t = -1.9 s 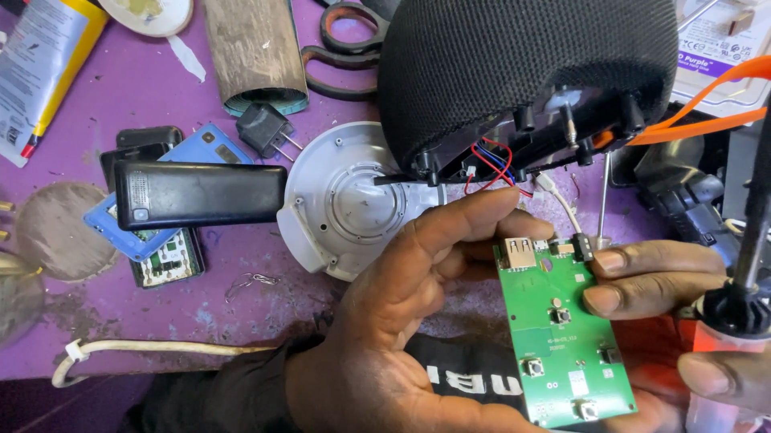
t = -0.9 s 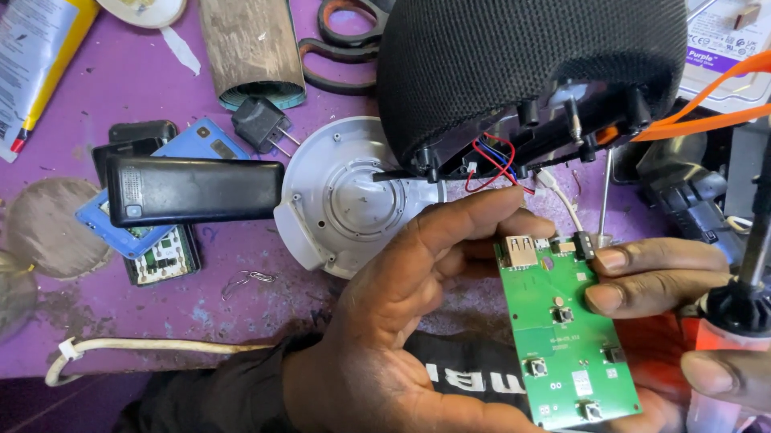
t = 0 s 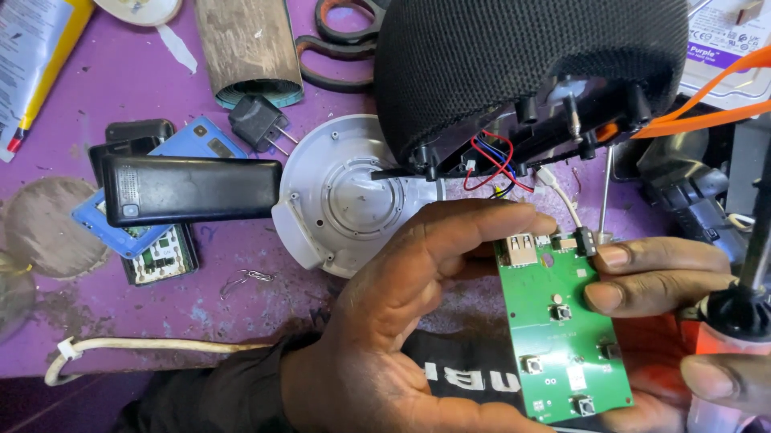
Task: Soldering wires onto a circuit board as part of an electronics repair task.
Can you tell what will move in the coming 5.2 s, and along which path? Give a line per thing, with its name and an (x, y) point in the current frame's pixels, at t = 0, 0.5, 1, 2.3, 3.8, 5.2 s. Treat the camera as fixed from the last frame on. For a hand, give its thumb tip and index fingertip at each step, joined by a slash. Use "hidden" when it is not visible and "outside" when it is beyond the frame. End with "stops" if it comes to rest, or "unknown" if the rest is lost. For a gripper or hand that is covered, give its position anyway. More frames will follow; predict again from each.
green circuit board: (563, 327) (560, 326) (558, 325) (501, 317) (490, 316) (489, 313)
soldering iron with glowing red handle: (741, 310) (739, 312) (740, 312) (747, 381) (610, 371) (596, 367)
left hand: outside/(521, 216) outside/(520, 221) outside/(522, 223) (509, 383)/(494, 261) (497, 367)/(487, 259) (500, 365)/(484, 255)
right hand: (614, 416)/(708, 375) (598, 402)/(681, 362) (601, 407)/(698, 374) outside/(665, 396) outside/(668, 395) (636, 425)/(640, 395)

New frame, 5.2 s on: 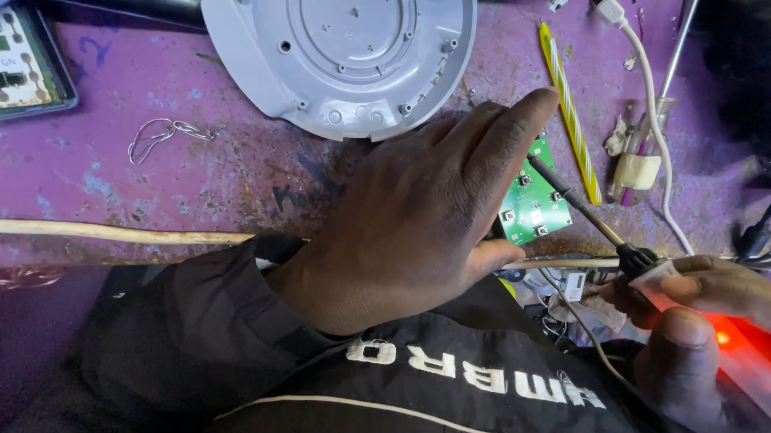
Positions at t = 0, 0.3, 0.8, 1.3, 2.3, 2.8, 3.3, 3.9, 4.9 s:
soldering iron with glowing red handle: (637, 261) (640, 260) (679, 280) (662, 275) (631, 268) (633, 272) (628, 271) (630, 271) (641, 264)
left hand: (522, 263)/(550, 96) (524, 265)/(548, 97) (522, 264)/(553, 95) (522, 259)/(548, 93) (508, 268)/(566, 97) (510, 265)/(567, 99) (515, 264)/(564, 106) stops
right hand: (693, 318)/(683, 290) (695, 313)/(688, 284) (737, 343)/(725, 309) unknown

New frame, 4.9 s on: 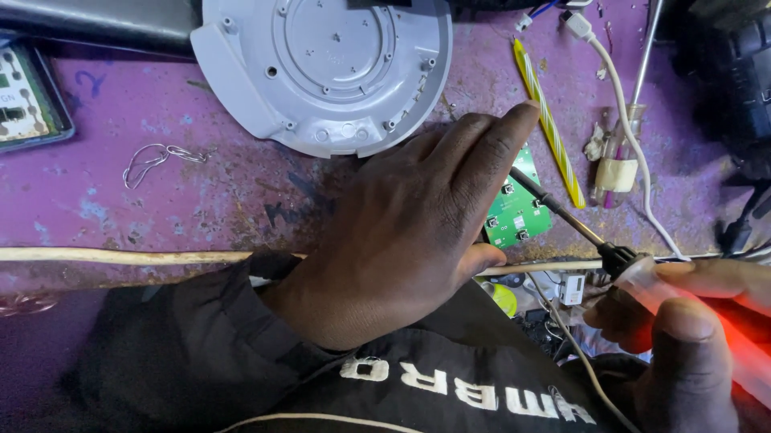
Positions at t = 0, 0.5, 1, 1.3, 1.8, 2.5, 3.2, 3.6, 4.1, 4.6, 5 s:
soldering iron with glowing red handle: (618, 260) (619, 258) (623, 252) (626, 251) (625, 251) (635, 264) (645, 275) (632, 271) (625, 265) (621, 259) (621, 259)
right hand: (678, 290)/(664, 268) (682, 294)/(665, 270) (695, 290)/(674, 264) (699, 283)/(669, 263) (697, 284)/(672, 264) unknown

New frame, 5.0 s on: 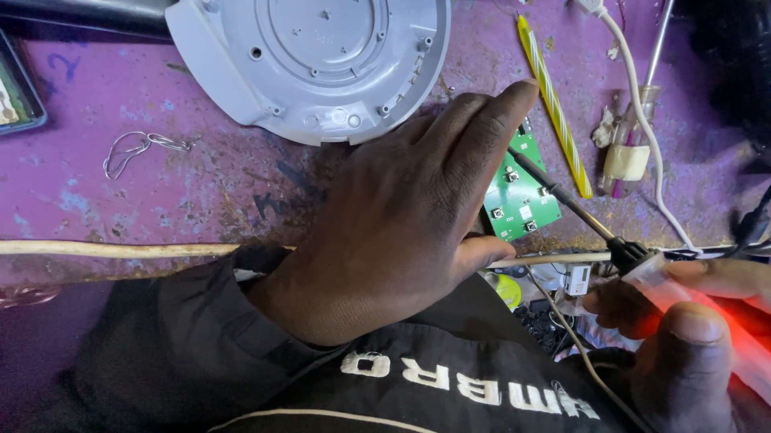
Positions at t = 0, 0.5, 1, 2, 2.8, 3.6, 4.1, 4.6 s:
green circuit board: (516, 184) (515, 185) (514, 185) (513, 186) (512, 182) (529, 190) (551, 188) (420, 141)
soldering iron with glowing red handle: (628, 255) (632, 252) (638, 245) (646, 237) hidden outside outside outside
left hand: (507, 265)/(528, 90) (505, 263)/(531, 91) (514, 263)/(533, 96) (509, 270)/(532, 91) (508, 266)/(532, 84) (511, 267)/(550, 96) (532, 263)/(553, 94) (386, 100)/(408, 53)
right hand: (692, 313)/(665, 275) (699, 298)/(677, 269) (709, 292)/(684, 263) (733, 276)/(691, 253) unknown

